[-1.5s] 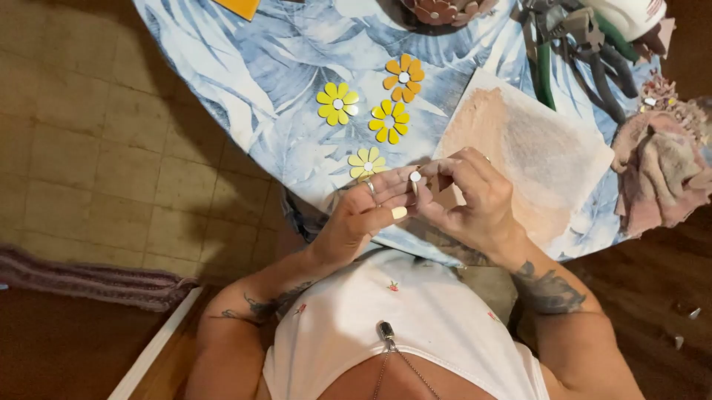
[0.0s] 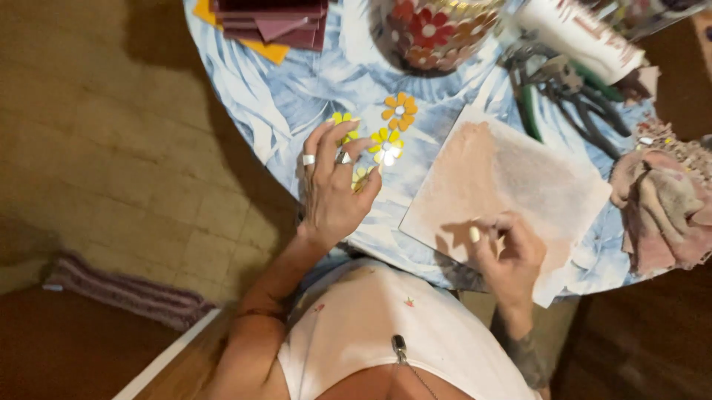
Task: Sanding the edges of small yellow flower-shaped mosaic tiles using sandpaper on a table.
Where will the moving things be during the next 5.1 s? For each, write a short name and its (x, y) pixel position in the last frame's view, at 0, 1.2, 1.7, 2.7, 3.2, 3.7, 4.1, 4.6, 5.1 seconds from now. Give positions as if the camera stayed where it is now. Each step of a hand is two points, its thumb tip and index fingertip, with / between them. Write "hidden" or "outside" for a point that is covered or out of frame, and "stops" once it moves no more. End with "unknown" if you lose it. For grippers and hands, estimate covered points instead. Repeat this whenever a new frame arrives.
small yellow petal tile: (367, 163) (367, 163) hidden hidden (443, 213) (459, 223) (461, 235) (464, 240) (470, 236)
left hand: (372, 165)/(369, 144) (466, 192)/(523, 192) (455, 229)/(467, 172) (377, 184)/(368, 176) (447, 235)/(443, 221) (468, 242)/(459, 232) (468, 258)/(455, 246) (474, 260)/(456, 257) (476, 252)/(474, 240)
right hand: (473, 228)/(481, 226) (501, 288)/(496, 208) (498, 247)/(548, 225) (530, 233)/(538, 220) (473, 225)/(449, 225) (475, 225)/(470, 229) (478, 236)/(491, 226) (480, 242)/(486, 229) (479, 240)/(471, 265)

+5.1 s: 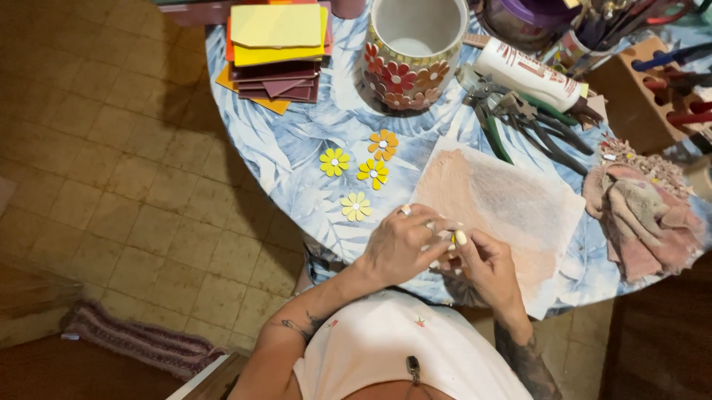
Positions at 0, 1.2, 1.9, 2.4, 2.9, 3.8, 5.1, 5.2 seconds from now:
small yellow petal tile: (454, 238) (473, 219) (478, 224) (504, 232) hidden hidden hidden (525, 263)
left hand: (450, 242)/(448, 231) (468, 228)/(466, 211) (470, 234)/(472, 210) (437, 281)/(447, 245) (450, 293)/(462, 251) (445, 299)/(460, 250) (449, 299)/(466, 251) (464, 283)/(480, 242)
right hand: (452, 231)/(448, 256) (473, 221)/(463, 238) (476, 222)/(467, 234) (510, 232)/(497, 245) (505, 255)/(512, 260) (499, 256)/(504, 258) (554, 281)/(561, 280) (532, 272)/(532, 276)

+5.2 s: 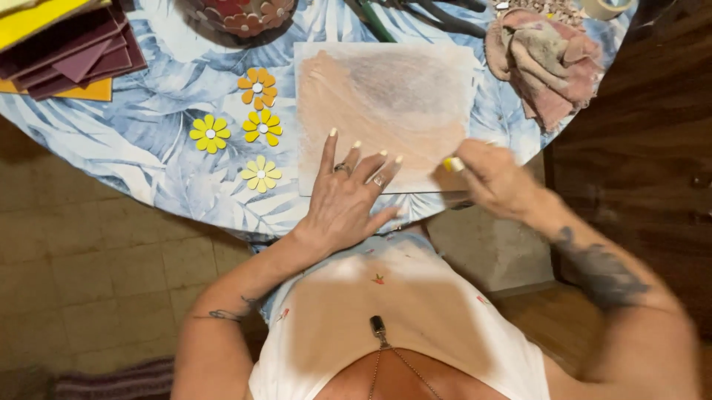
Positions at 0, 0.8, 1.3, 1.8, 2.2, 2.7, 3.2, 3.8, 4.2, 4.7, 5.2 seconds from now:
small yellow petal tile: (448, 164) (414, 157) (407, 167) hidden hidden hidden hidden hidden hidden hidden (458, 162)
left hand: (398, 211)/(398, 162) (411, 167)/(405, 160) (403, 172)/(406, 158) (388, 218)/(387, 173) (384, 223)/(385, 171) (388, 225)/(384, 174) (387, 230)/(384, 174) (386, 230)/(384, 174) (385, 231)/(382, 175) (386, 229)/(384, 173) (402, 215)/(396, 165)
right hand: (458, 170)/(460, 173) (426, 157)/(427, 172) (411, 161)/(417, 179) (439, 178)/(445, 177) (322, 78)/(326, 84) (355, 113)/(359, 113) (430, 172)/(434, 174) (438, 177)/(442, 177) (345, 100)/(353, 101) (321, 69)/(322, 76) (464, 158)/(463, 168)

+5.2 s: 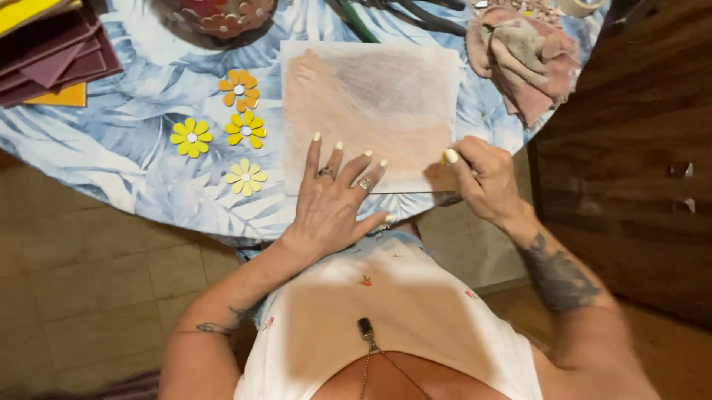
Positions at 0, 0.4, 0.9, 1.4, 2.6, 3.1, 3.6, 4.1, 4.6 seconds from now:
small yellow petal tile: (445, 159) (425, 161) (405, 172) hidden hidden hidden (399, 161) hidden hidden
left hand: (392, 214)/(384, 164) (406, 185)/(408, 154) (403, 179)/(395, 175) (367, 232)/(359, 185) (367, 239)/(360, 187) (369, 243)/(363, 184) (372, 240)/(366, 185) (369, 240)/(361, 187) (364, 241)/(361, 184)
right hand: (451, 154)/(451, 164) (430, 155)/(430, 173) (415, 161)/(412, 170) (321, 146)/(326, 139) (333, 140)/(337, 144) (427, 144)/(431, 146) (402, 153)/(413, 165) (294, 140)/(307, 136) (339, 137)/(345, 137)

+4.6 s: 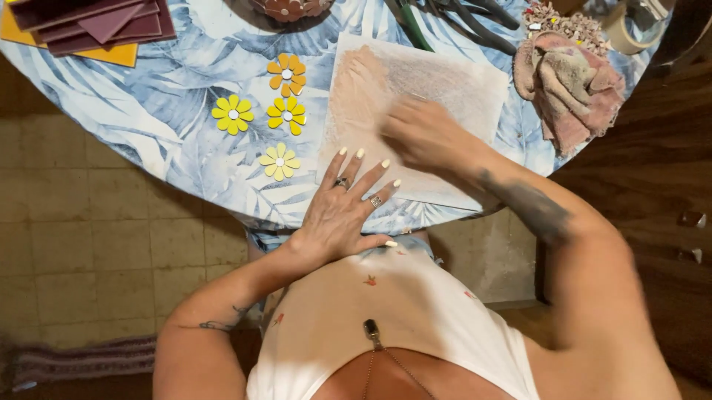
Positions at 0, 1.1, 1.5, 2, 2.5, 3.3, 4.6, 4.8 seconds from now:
left hand: (391, 242)/(397, 184) (421, 179)/(436, 140) (423, 172)/(430, 146) (415, 202)/(410, 162) (398, 217)/(401, 167) (400, 223)/(397, 167) (423, 190)/(411, 163) (404, 213)/(401, 171)
right hand: (383, 134)/(388, 135) (434, 148)/(436, 163) (433, 146)/(436, 167) (457, 164)/(463, 167) (369, 71)/(375, 75) (388, 129)/(395, 125) (451, 165)/(461, 165) (445, 174)/(451, 174)

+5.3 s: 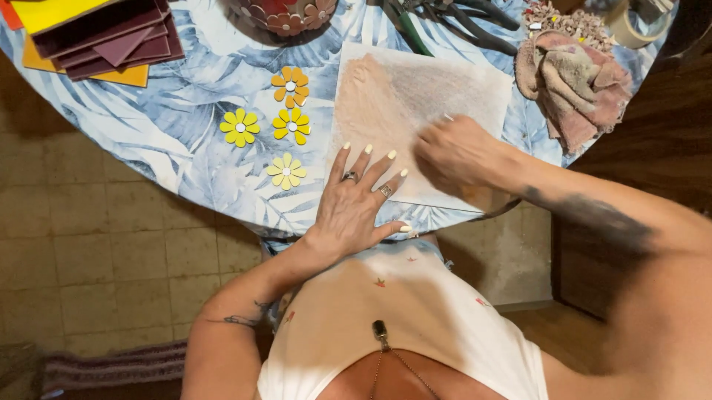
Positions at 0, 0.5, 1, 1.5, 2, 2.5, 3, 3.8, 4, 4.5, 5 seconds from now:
small yellow petal tile: hidden hidden (436, 138) (421, 150) (417, 154) (418, 163) hidden hidden hidden hidden (460, 156)
left hand: (409, 227)/(403, 176) (405, 230)/(403, 178) (415, 204)/(401, 168) (418, 174)/(417, 140) (415, 167)/(418, 141) (409, 173)/(416, 155) (404, 207)/(404, 173) (402, 220)/(402, 172) (400, 221)/(401, 173) (403, 227)/(401, 174) (406, 224)/(403, 171)
right hand: (425, 158)/(430, 154) (370, 76)/(377, 81) (447, 139)/(444, 143) (423, 150)/(432, 171) (418, 155)/(426, 179) (423, 156)/(429, 183) (463, 178)/(472, 176) (443, 182)/(449, 173) (374, 107)/(390, 109) (504, 148)/(509, 148) (466, 153)/(472, 167)

